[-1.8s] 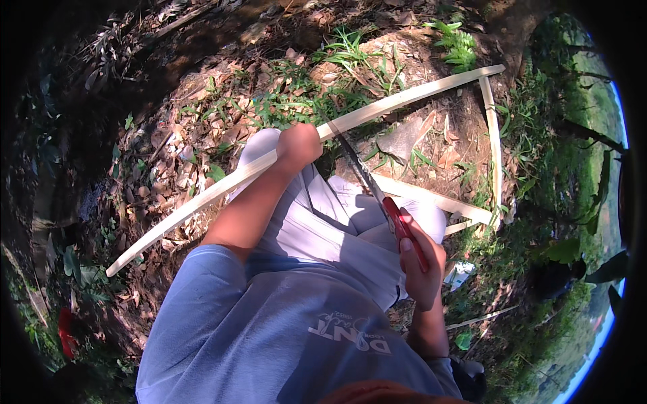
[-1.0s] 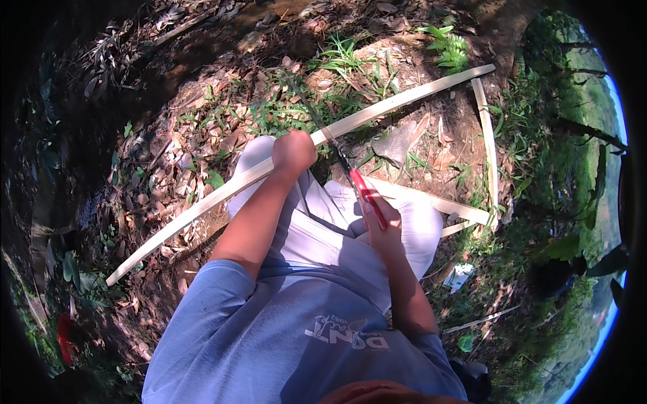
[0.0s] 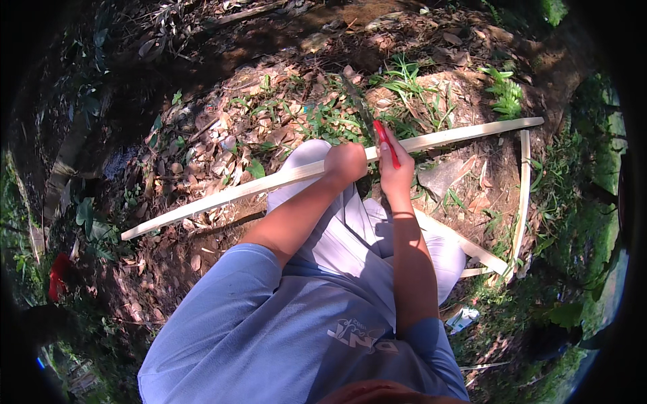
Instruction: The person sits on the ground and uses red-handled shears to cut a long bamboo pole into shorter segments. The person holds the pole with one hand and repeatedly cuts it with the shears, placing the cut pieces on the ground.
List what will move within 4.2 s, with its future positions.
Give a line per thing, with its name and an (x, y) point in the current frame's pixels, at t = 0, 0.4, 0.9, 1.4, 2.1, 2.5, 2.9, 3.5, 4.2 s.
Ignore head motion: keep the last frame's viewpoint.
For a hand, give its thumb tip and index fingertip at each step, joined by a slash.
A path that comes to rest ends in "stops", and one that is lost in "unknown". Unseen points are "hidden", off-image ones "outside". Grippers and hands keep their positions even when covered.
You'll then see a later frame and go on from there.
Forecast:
long pale bamboo strip: (313, 170) (318, 169) (317, 171) (312, 168) (310, 164) (303, 166) (303, 165) (293, 160) (291, 156)
red-handled hand saw: (371, 119) (393, 169) (404, 215) (382, 149) (432, 233) (402, 191) (393, 151) (390, 175) (388, 148)
left hand: (358, 164)/(355, 163) (361, 165)/(358, 163) (359, 166)/(358, 165) (358, 165)/(355, 160) (356, 160)/(352, 157) (355, 162)/(349, 155) (355, 161)/(348, 155) (352, 161)/(343, 152) (352, 158)/(344, 151)
right hand: (385, 147)/(388, 132) (408, 212)/(411, 194) (419, 259)/(423, 237) (396, 194)/(399, 175) (446, 288)/(451, 263) (407, 237)/(417, 213) (401, 189)/(404, 170) (391, 221)/(400, 198) (394, 191)/(401, 171)

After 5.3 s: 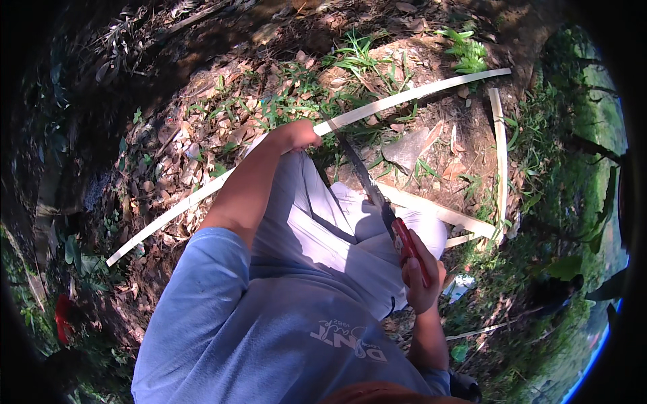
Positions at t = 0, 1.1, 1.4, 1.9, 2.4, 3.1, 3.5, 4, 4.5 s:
long pale bamboo strip: (259, 147) (266, 156) stops
red-handled hand saw: (384, 204) (327, 111) (368, 190) (357, 165) (316, 96) (373, 207) (352, 160) (323, 107) (366, 206)
right hand: (413, 256)/(414, 230) (345, 151)/(346, 134) (390, 240)/(392, 218) (378, 214)/(380, 191) (332, 124)/(336, 107) (396, 259)/(399, 240) (373, 202)/(374, 180) (345, 141)/(345, 124) (385, 252)/(389, 229)

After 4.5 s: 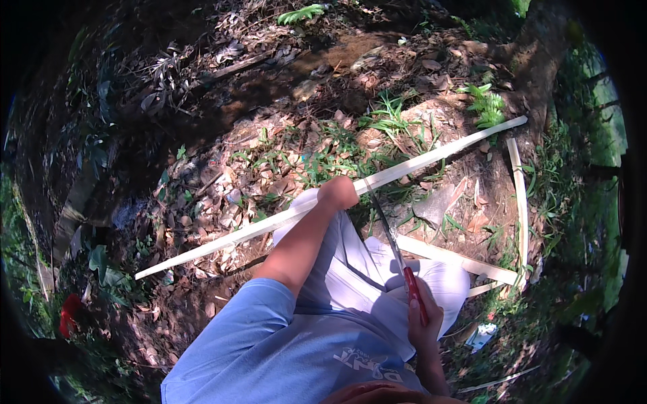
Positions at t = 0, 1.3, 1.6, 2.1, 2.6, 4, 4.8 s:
red-handled hand saw: (398, 257) (398, 248) (409, 266) (376, 195) (360, 165) (353, 151) (399, 265)
right hand: (413, 297)/(417, 277) (410, 286)/(412, 267) (424, 314)/(430, 292) (388, 233)/(392, 212) (375, 194)/(378, 178) (365, 177)/(367, 164) (414, 312)/(418, 291)

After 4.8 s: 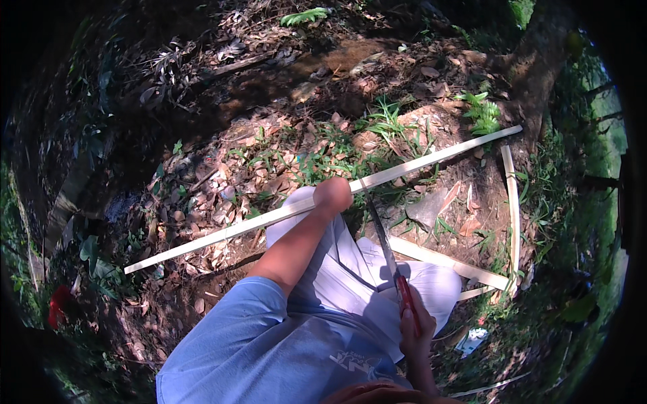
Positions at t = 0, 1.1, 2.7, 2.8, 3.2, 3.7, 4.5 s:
red-handled hand saw: (391, 264) (392, 260) (386, 236) (384, 230) (357, 160) (388, 240) (393, 210)
right hand: (406, 310)/(409, 290) (406, 299)/(410, 279) (398, 283)/(402, 262) (396, 274)/(399, 255) (366, 188)/(369, 173) (401, 279)/(404, 259) (430, 234)/(418, 223)

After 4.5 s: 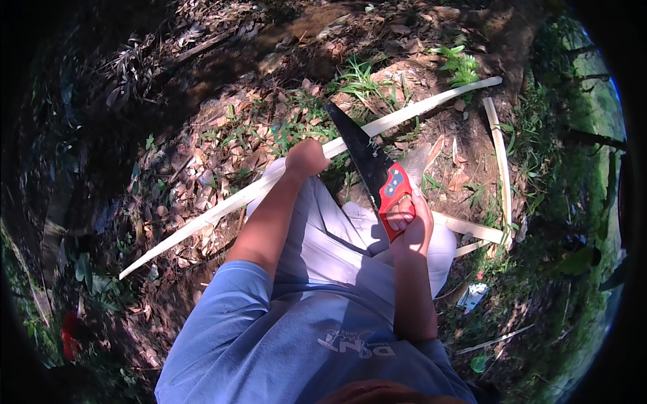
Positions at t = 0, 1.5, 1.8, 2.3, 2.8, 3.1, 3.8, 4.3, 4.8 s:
red-handled hand saw: (374, 170) (356, 143) (326, 125) (338, 151) (380, 214) (377, 198) (330, 133) (376, 204) (326, 132)
right hand: (417, 192)/(402, 181) (373, 187)/(378, 168) (349, 148)/(346, 139) (358, 184)/(357, 169) (407, 262)/(407, 238) (409, 241)/(406, 217) (355, 162)/(352, 150) (402, 249)/(402, 228) (347, 158)/(346, 145)

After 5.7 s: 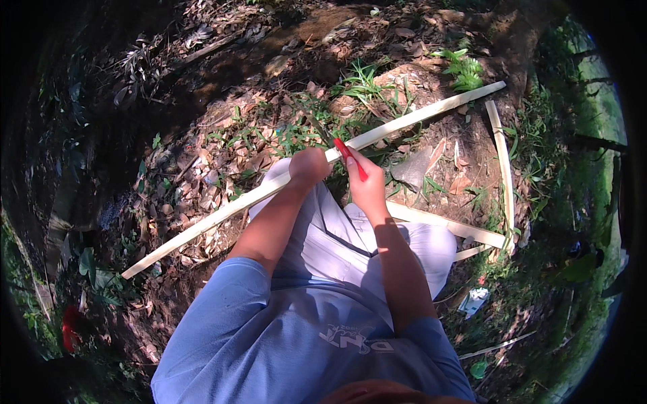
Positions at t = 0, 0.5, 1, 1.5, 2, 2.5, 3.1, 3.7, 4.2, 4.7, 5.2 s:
long pale bamboo strip: (281, 181) (282, 187) (281, 184) (280, 185) (287, 185) (287, 185) (286, 183) (295, 180) (286, 182) (279, 182) (289, 185)
red-handled hand saw: (330, 136) (381, 223) (324, 130) (357, 184) (375, 206) (324, 131) (378, 214) (344, 156) (327, 133) (383, 218) (338, 148)
right hand: (350, 159)/(348, 147) (406, 268)/(406, 248) (336, 155)/(339, 144) (378, 221)/(379, 202) (403, 254)/(402, 233) (342, 155)/(343, 143) (400, 252)/(400, 234) (371, 182)/(369, 167) (346, 156)/(346, 145) (412, 258)/(411, 241) (361, 178)/(360, 164)

